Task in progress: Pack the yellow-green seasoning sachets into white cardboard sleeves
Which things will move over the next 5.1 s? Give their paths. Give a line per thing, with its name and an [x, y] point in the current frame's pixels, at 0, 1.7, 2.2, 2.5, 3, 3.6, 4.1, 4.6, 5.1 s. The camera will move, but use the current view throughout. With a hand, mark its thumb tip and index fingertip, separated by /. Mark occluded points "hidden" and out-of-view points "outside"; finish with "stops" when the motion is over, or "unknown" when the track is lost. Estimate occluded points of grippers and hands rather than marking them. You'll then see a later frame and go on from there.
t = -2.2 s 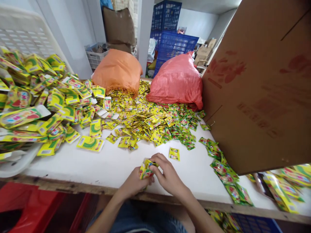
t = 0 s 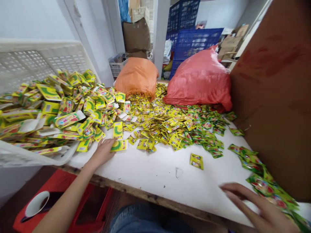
yellow-green cardboard sleeve: [118, 146] [156, 177] [160, 180] [163, 181] [168, 184] stops
bunch of yellow and green sachets: hidden [194, 170] [187, 167] [183, 165] [176, 162] [164, 171] hidden hidden hidden
left hand: [115, 150]/[119, 139] [153, 172]/[151, 167] unknown
right hand: [208, 189]/[208, 184] [200, 170]/[196, 169] unknown

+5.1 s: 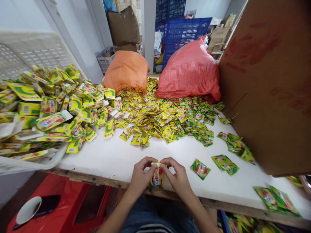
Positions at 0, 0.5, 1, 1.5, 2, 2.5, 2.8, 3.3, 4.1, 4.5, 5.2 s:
yellow-green cardboard sleeve: [109, 129] [109, 129] [113, 129] [118, 153] [122, 159] [118, 170] [128, 172] [158, 171] [157, 176] [156, 177] [160, 175]
bunch of yellow and green sachets: [200, 169] [200, 169] [200, 169] [202, 168] [171, 162] [169, 160] [168, 156] [171, 159] [171, 170] [176, 156] [162, 161]
left hand: [157, 164]/[158, 162] [156, 168]/[159, 165] [121, 143]/[119, 133] [103, 163]/[117, 152] [117, 163]/[125, 152] [121, 163]/[125, 157] [128, 159]/[137, 160] [170, 161]/[167, 160] [166, 173]/[168, 168] [167, 174]/[165, 170] [170, 172]/[170, 163]
right hand: [162, 164]/[161, 164] [175, 175]/[172, 171] [192, 179]/[190, 173] [205, 167]/[206, 164] [167, 158]/[168, 152] [138, 142]/[138, 139] [166, 150]/[166, 147] [171, 162]/[173, 154] [173, 166]/[172, 166] [179, 157]/[177, 155] [167, 159]/[162, 157]

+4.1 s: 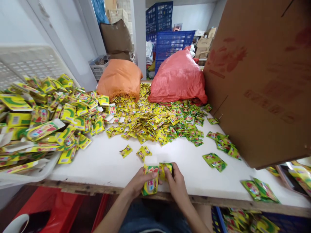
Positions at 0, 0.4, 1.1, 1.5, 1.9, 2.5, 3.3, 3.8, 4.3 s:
yellow-green cardboard sleeve: [151, 178] [149, 180] [152, 177] [154, 177] [155, 175] [157, 174] [157, 177] hidden hidden
bunch of yellow and green sachets: [165, 172] [169, 158] [156, 164] [158, 166] hidden hidden hidden hidden hidden
left hand: [158, 174]/[161, 170] [159, 175]/[158, 172] [163, 173]/[162, 165] [164, 176]/[163, 170] [162, 177]/[161, 163] [157, 169]/[157, 161] [157, 168]/[158, 167] [96, 145]/[92, 136] [23, 166]/outside
right hand: [165, 167]/[165, 168] [170, 157]/[168, 156] [159, 161]/[154, 159] [161, 162]/[159, 161] [160, 169]/[158, 165] [164, 165]/[161, 160] [161, 168]/[158, 168] unknown

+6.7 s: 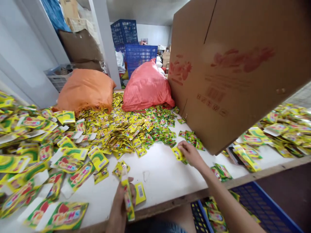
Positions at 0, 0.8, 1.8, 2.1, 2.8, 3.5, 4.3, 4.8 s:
yellow-green cardboard sleeve: [128, 199] [155, 192] [151, 191] [151, 191] [151, 191] [148, 194] [147, 194] [214, 203]
yellow-green cardboard sleeve: [138, 194] [138, 194] [138, 194] [138, 194] [138, 194] [138, 194] [138, 194] [123, 192]
bunch of yellow and green sachets: [180, 153] [187, 157] [176, 189] [167, 169] [150, 181] hidden hidden hidden
left hand: [122, 186]/[131, 181] [160, 185]/[160, 182] [157, 188]/[157, 187] [160, 191]/[158, 190] [157, 190]/[157, 182] [147, 183]/[147, 182] [145, 178]/[148, 179] [129, 199]/[126, 177]
right hand: [176, 148]/[175, 150] [188, 156]/[187, 157] [181, 190]/[172, 186] [167, 170]/[165, 169] [154, 176]/[150, 175] [152, 179]/[149, 179] [150, 177]/[150, 179] [201, 187]/[198, 183]

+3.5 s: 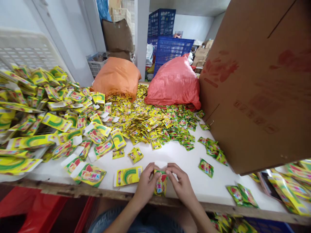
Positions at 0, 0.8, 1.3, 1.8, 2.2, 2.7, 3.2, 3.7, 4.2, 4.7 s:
yellow-green cardboard sleeve: [161, 183] [159, 182] [233, 220] hidden hidden hidden hidden hidden hidden hidden
yellow-green cardboard sleeve: [128, 176] [128, 176] [135, 172] [127, 166] [118, 172] [126, 172] [115, 183] [128, 167] [136, 178] [139, 176]
bunch of yellow and green sachets: [206, 168] [206, 168] [206, 168] [166, 161] [135, 155] [143, 155] [147, 184] [143, 186] [148, 186] [147, 161]
left hand: [161, 173]/[161, 172] [160, 168]/[162, 169] [141, 180]/[142, 161] [126, 173]/[129, 164] [122, 169]/[124, 166] [126, 170]/[120, 164] [109, 191]/[114, 184] [132, 176]/[134, 167] [139, 185]/[140, 172] [145, 184]/[144, 181]
right hand: [167, 172]/[163, 171] [165, 169]/[164, 170] [220, 198]/[216, 193] unknown

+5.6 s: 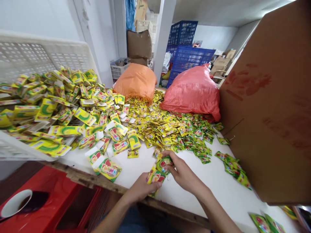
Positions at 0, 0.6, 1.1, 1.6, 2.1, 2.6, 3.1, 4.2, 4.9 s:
yellow-green cardboard sleeve: [109, 169] [109, 169] [109, 169] [109, 169] [109, 169] [109, 169] [125, 174] [139, 168] [151, 179]
bunch of yellow and green sachets: hidden hidden hidden hidden hidden hidden hidden [204, 174] [194, 184]
left hand: [162, 183]/[160, 183] [164, 182]/[163, 176] [166, 185]/[164, 176] [159, 179]/[157, 179] [157, 177]/[159, 176] [157, 177]/[159, 176] [121, 171]/[120, 161] [139, 167]/[135, 156] [160, 177]/[159, 173]
right hand: [166, 166]/[159, 156] [167, 164]/[164, 162] [163, 171]/[163, 176] [163, 177]/[159, 177] [162, 178]/[159, 176] [160, 180]/[157, 177] unknown

